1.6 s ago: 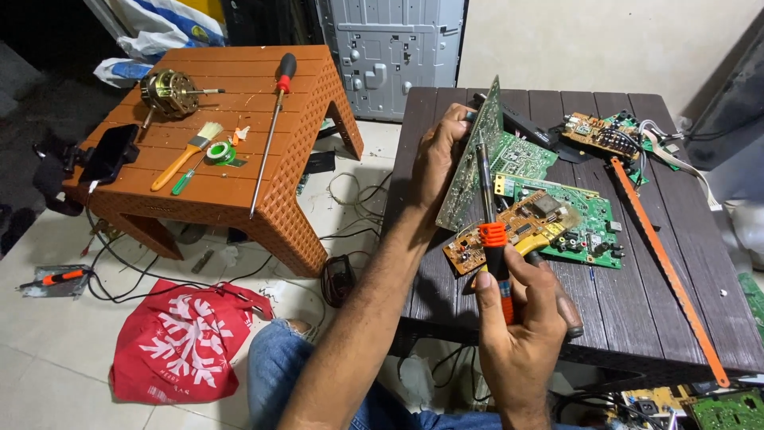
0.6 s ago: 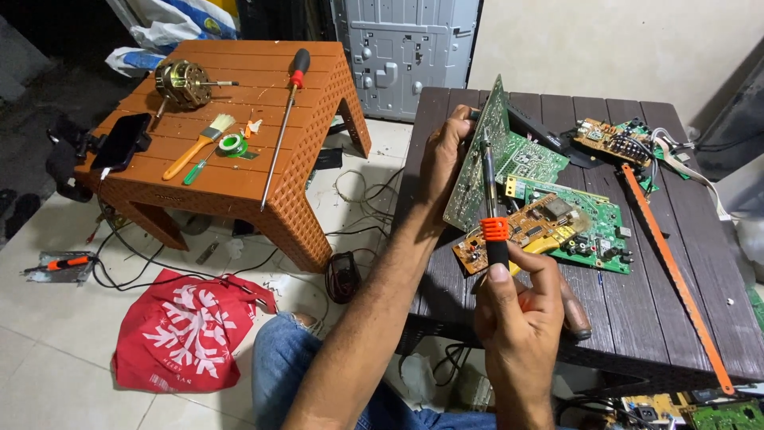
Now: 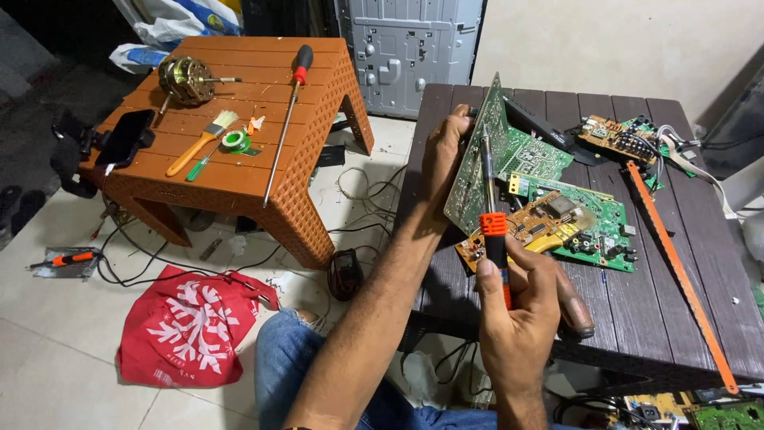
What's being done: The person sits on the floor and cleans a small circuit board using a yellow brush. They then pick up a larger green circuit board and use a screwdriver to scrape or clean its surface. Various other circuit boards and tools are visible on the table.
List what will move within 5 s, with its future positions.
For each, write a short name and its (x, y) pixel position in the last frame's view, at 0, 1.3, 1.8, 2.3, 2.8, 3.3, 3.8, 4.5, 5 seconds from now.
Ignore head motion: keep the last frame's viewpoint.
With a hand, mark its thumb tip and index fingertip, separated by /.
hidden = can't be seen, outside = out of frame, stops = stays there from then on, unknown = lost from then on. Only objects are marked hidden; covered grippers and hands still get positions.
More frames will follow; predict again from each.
right hand: (487, 268)/(502, 246) (499, 257)/(500, 243) (502, 259)/(505, 242) (500, 258)/(510, 239) stops

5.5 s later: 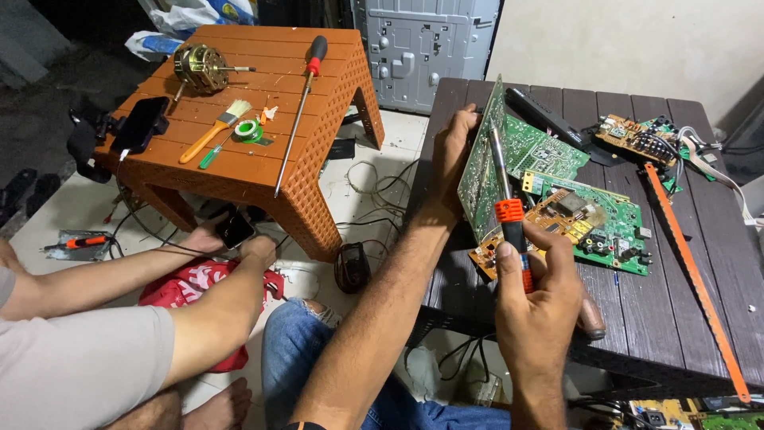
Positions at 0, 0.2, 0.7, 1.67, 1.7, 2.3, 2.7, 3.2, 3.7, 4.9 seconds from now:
right hand: (503, 248)/(518, 231) (503, 248)/(517, 231) (512, 245)/(516, 232) (522, 239)/(524, 226) (522, 239)/(524, 226) (511, 246)/(520, 226) (508, 249)/(518, 230) (513, 246)/(527, 224) stops

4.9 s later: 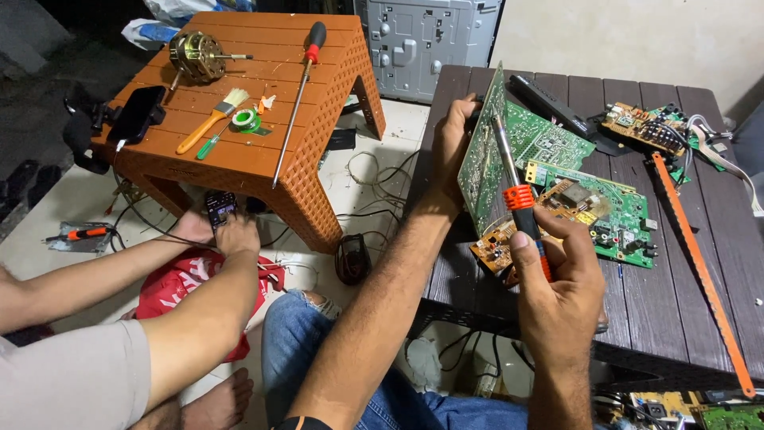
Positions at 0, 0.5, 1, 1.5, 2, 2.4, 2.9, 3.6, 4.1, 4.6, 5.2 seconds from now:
left hand: (498, 130)/(488, 116) (494, 130)/(486, 121) (495, 127)/(489, 120) (492, 126)/(486, 123) (489, 123)/(486, 127) (487, 123)/(481, 130) (493, 125)/(489, 127) (500, 127)/(494, 124) (499, 126)/(498, 126) (497, 125)/(491, 131) (494, 124)/(490, 136)

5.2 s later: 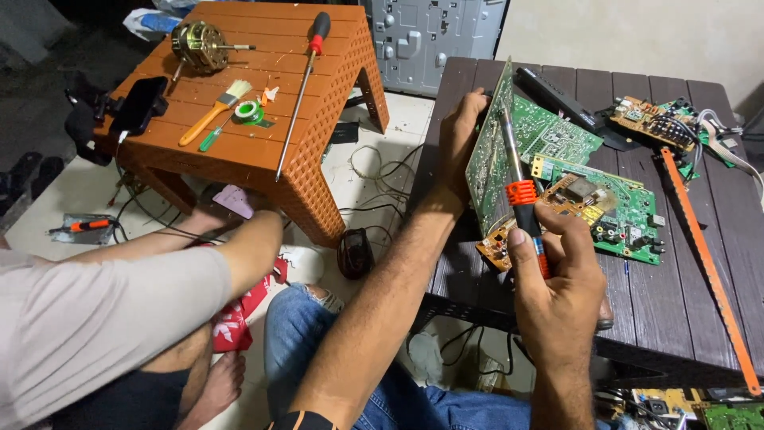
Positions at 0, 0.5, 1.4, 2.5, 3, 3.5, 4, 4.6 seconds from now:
large green circuit board: (492, 148) (491, 150) (497, 148) (504, 150) (510, 151) (518, 151) stops
orange and black soldering iron: (521, 192) (521, 196) (528, 197) (540, 200) stops
left hand: (499, 116)/(494, 128) (500, 114)/(493, 127) (506, 117)/(503, 122) (493, 112)/(499, 98) (498, 120)/(504, 99) (505, 106)/(526, 114) (505, 111)/(522, 127) (505, 107)/(521, 128)
right hand: (516, 235)/(529, 219) (518, 239)/(529, 223) (537, 235)/(536, 220) (541, 240)/(549, 224) (539, 247)/(550, 229) (546, 248)/(557, 230) (544, 246)/(555, 229) (538, 248)/(551, 230)

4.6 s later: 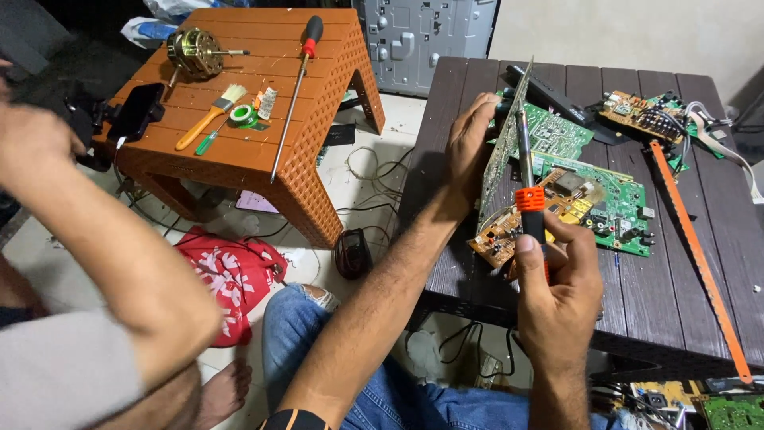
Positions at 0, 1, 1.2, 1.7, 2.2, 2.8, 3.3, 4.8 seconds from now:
left hand: (492, 105)/(509, 125) (495, 103)/(508, 126) (492, 104)/(505, 128) (491, 108)/(507, 127) (494, 102)/(504, 126) (489, 104)/(498, 129) (489, 106)/(509, 126) (495, 100)/(515, 105)

